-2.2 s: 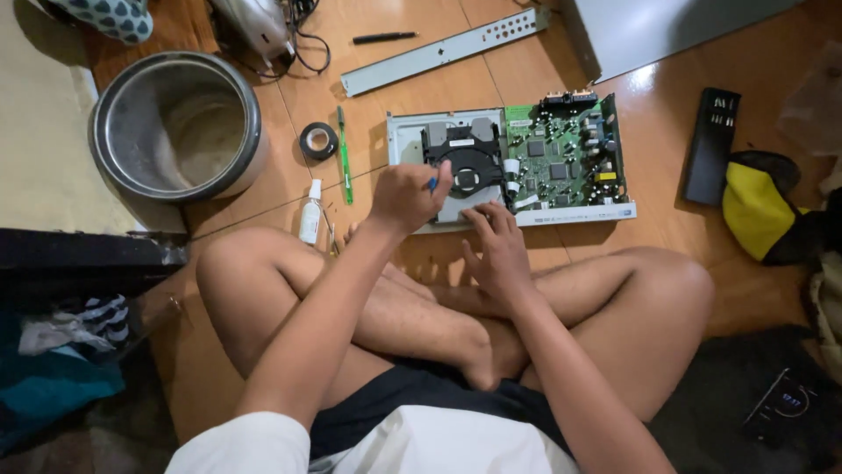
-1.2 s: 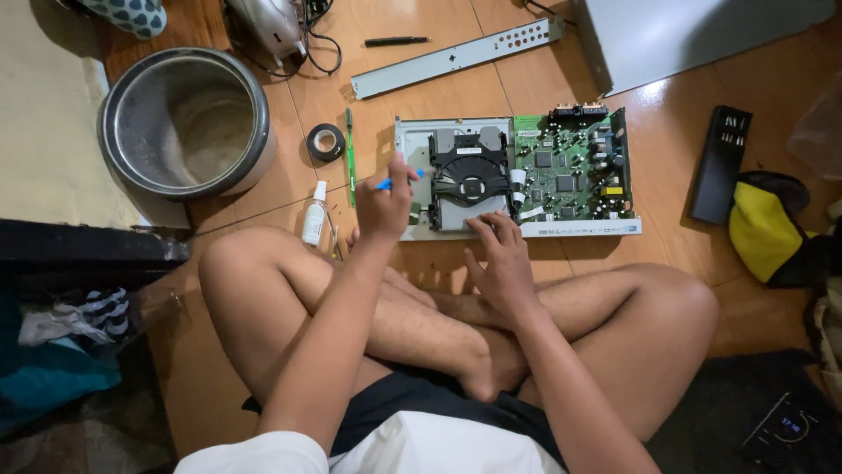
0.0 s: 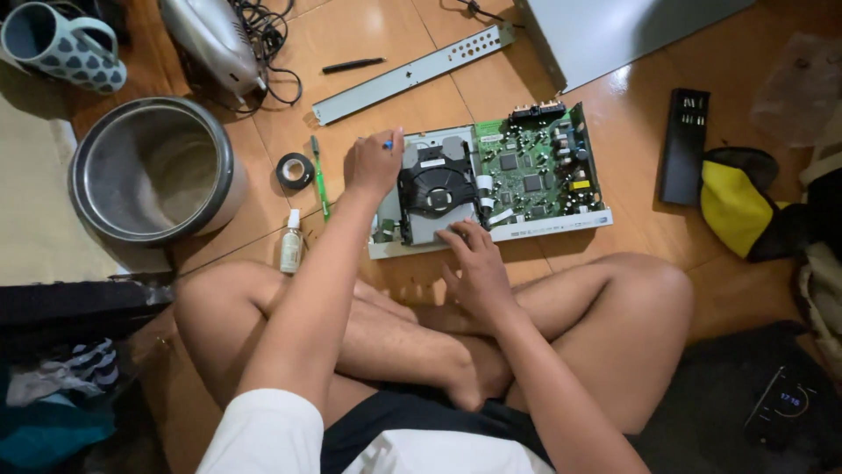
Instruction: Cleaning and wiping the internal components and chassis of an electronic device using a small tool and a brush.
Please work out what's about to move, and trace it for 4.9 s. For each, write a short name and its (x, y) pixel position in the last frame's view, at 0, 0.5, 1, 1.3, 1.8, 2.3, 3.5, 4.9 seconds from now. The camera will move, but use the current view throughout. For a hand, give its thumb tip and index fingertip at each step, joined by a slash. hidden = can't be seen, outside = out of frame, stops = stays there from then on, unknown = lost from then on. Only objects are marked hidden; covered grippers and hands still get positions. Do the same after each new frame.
small blue-handled brush: (388, 145) (388, 121) (392, 121) (395, 126) (386, 131) (387, 132) (412, 135) (423, 241)
left hand: (395, 129)/(398, 156) (396, 112)/(386, 139) (406, 135)/(396, 142) (400, 133)/(394, 139) (391, 124)/(390, 133) (397, 131)/(395, 148) (429, 133)/(425, 136) (429, 240)/(430, 232)
right hand: (444, 267)/(440, 234) (444, 268)/(441, 233) (444, 270)/(440, 235) (442, 267)/(439, 235) (442, 266)/(438, 235) (442, 266)/(439, 235) (444, 268)/(439, 236) (457, 247)/(453, 219)

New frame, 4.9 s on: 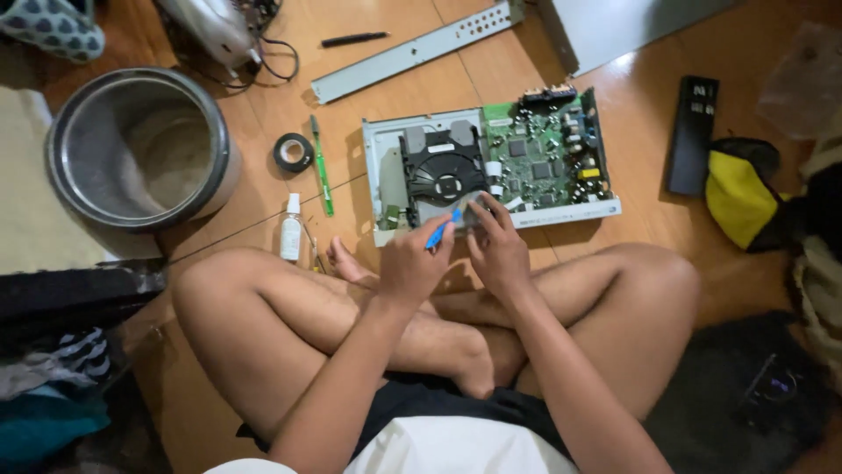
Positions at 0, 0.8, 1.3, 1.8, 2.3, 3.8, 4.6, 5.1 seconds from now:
small blue-handled brush: (443, 229) (468, 222) (471, 219) (469, 227) (437, 218) (424, 232) (365, 174) (389, 173)
left hand: (450, 228)/(450, 220) (470, 236)/(463, 233) (473, 234)/(467, 235) (472, 238)/(460, 238) (416, 203)/(424, 218) (429, 236)/(430, 237) (366, 177)/(380, 176) (393, 177)/(403, 175)
right hand: (474, 234)/(470, 205) (471, 235)/(477, 217) (475, 230)/(477, 221) (476, 230)/(486, 204) (481, 228)/(477, 217) (454, 248)/(449, 239) (473, 232)/(466, 245) (464, 234)/(459, 248)

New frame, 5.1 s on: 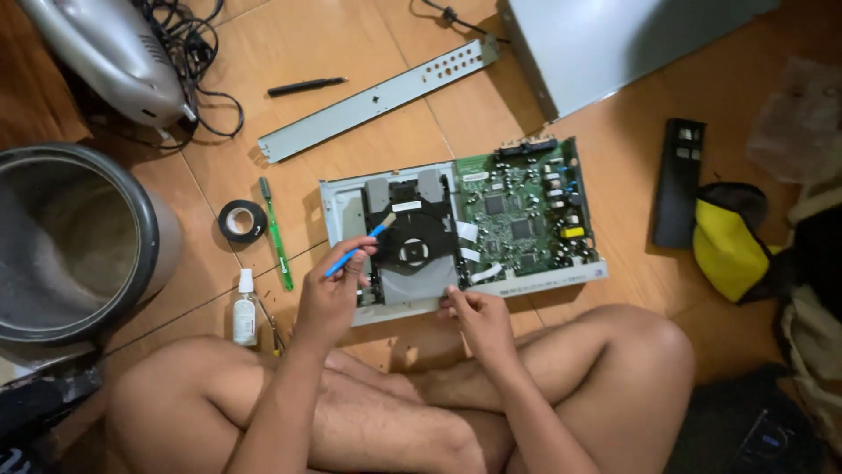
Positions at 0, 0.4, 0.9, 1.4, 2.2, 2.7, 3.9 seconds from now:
small blue-handled brush: (359, 246) (411, 307) (429, 299) (449, 186) (464, 189) (479, 177) (499, 196)
left hand: (363, 251)/(375, 245) (412, 311)/(419, 305) (426, 312)/(441, 294) (453, 182)/(458, 184) (475, 180)/(470, 195) (489, 176)/(487, 172) (508, 199)/(505, 194)
right hand: (448, 292)/(442, 306) (447, 301)/(453, 276) (463, 297)/(454, 265) (525, 189)/(516, 183) (570, 177)/(558, 172) (588, 168)/(569, 167) (611, 167)/(575, 172)

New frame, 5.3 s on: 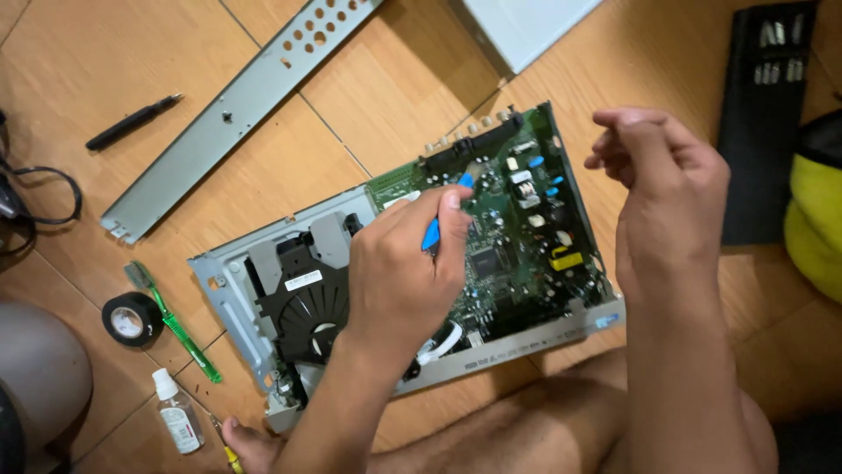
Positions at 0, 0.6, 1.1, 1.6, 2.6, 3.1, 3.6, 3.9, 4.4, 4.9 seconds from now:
small blue-handled brush: (450, 207) (436, 287) (522, 160) (523, 147) (505, 149) (509, 151) (443, 111) (434, 95) stops
open DVD player chassis with green circuit board: (401, 273) (401, 273) (401, 273) (401, 273) (401, 273) (401, 273) (400, 257) (394, 256) stops
left hand: (455, 200)/(464, 195) (437, 294)/(454, 273) (537, 153)/(523, 160) (545, 127)/(527, 154) (512, 139)/(524, 133) (529, 147)/(527, 142) (481, 150)/(462, 130) (467, 143)/(457, 108) stops
right hand: (628, 122)/(603, 124) (615, 152)/(602, 106) outside outside outside (684, 6)/outside (549, 136)/(528, 97) (547, 137)/(521, 93) (551, 139)/(531, 91) (554, 145)/(533, 98)

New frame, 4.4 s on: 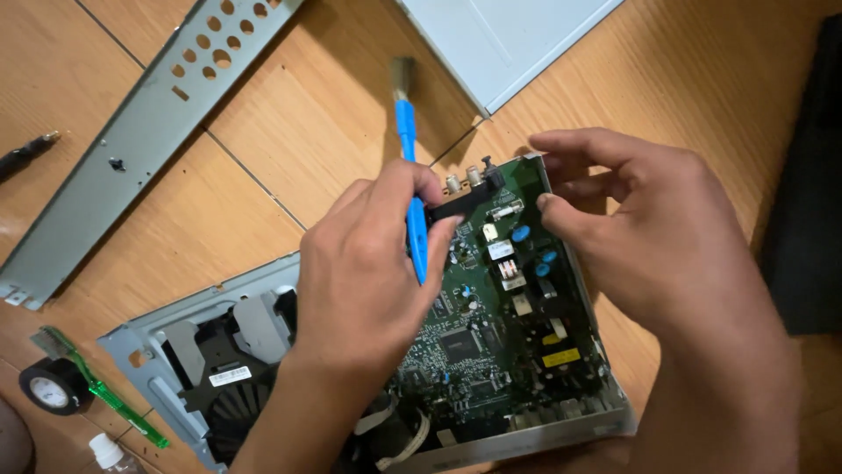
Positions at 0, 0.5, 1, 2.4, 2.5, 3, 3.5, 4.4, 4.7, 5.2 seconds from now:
small blue-handled brush: (410, 174) (411, 178) (417, 171) (525, 402) outside (517, 443) (461, 410) (442, 410) (456, 359) (442, 381)
open DVD player chassis with green circuit board: (372, 340) (368, 342) (373, 346) (356, 351) stops
left hand: (444, 227)/(435, 199) (445, 232)/(433, 202) (451, 228)/(438, 199) (550, 403)/(557, 390) outside outside/(537, 457) (481, 418)/(488, 412) (451, 409)/(463, 408) (466, 350)/(477, 350) (418, 398)/(454, 391)
right hand: (557, 215)/(533, 150) (561, 222)/(536, 157) (554, 209)/(542, 167) (637, 163)/(599, 148) (622, 162)/(594, 147) (579, 194)/(560, 177) (538, 206)/(527, 192) (484, 368)/(469, 308) (466, 313)/(451, 266) (591, 193)/(556, 178)

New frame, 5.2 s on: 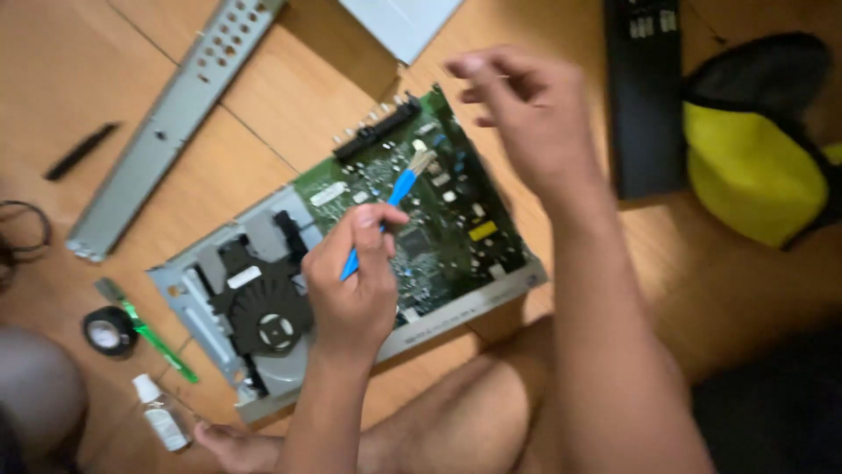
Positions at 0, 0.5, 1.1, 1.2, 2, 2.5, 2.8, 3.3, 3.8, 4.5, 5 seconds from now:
small blue-handled brush: (388, 211) (384, 213) (415, 201) (403, 211) (448, 202) (398, 232) (414, 253) (458, 265) (427, 282) (444, 303) (442, 302)
left hand: (369, 215)/(402, 227) (382, 191)/(407, 214) (417, 185)/(434, 214) (397, 194)/(415, 225) (456, 181)/(469, 214) (390, 219)/(411, 250) (412, 241)/(427, 275) (467, 256)/(473, 280) (424, 269)/(439, 299) (443, 292)/(455, 321) (444, 294)/(451, 316)
right hand: (472, 67)/(453, 69) (524, 18)/(489, 48) (507, 25)/(479, 54) (513, 26)/(481, 53) (504, 27)/(477, 53) (507, 29)/(479, 50) (505, 33)/(478, 57) (488, 37)/(464, 68) (463, 96)/(454, 111) (462, 95)/(456, 105) (460, 104)/(455, 111)

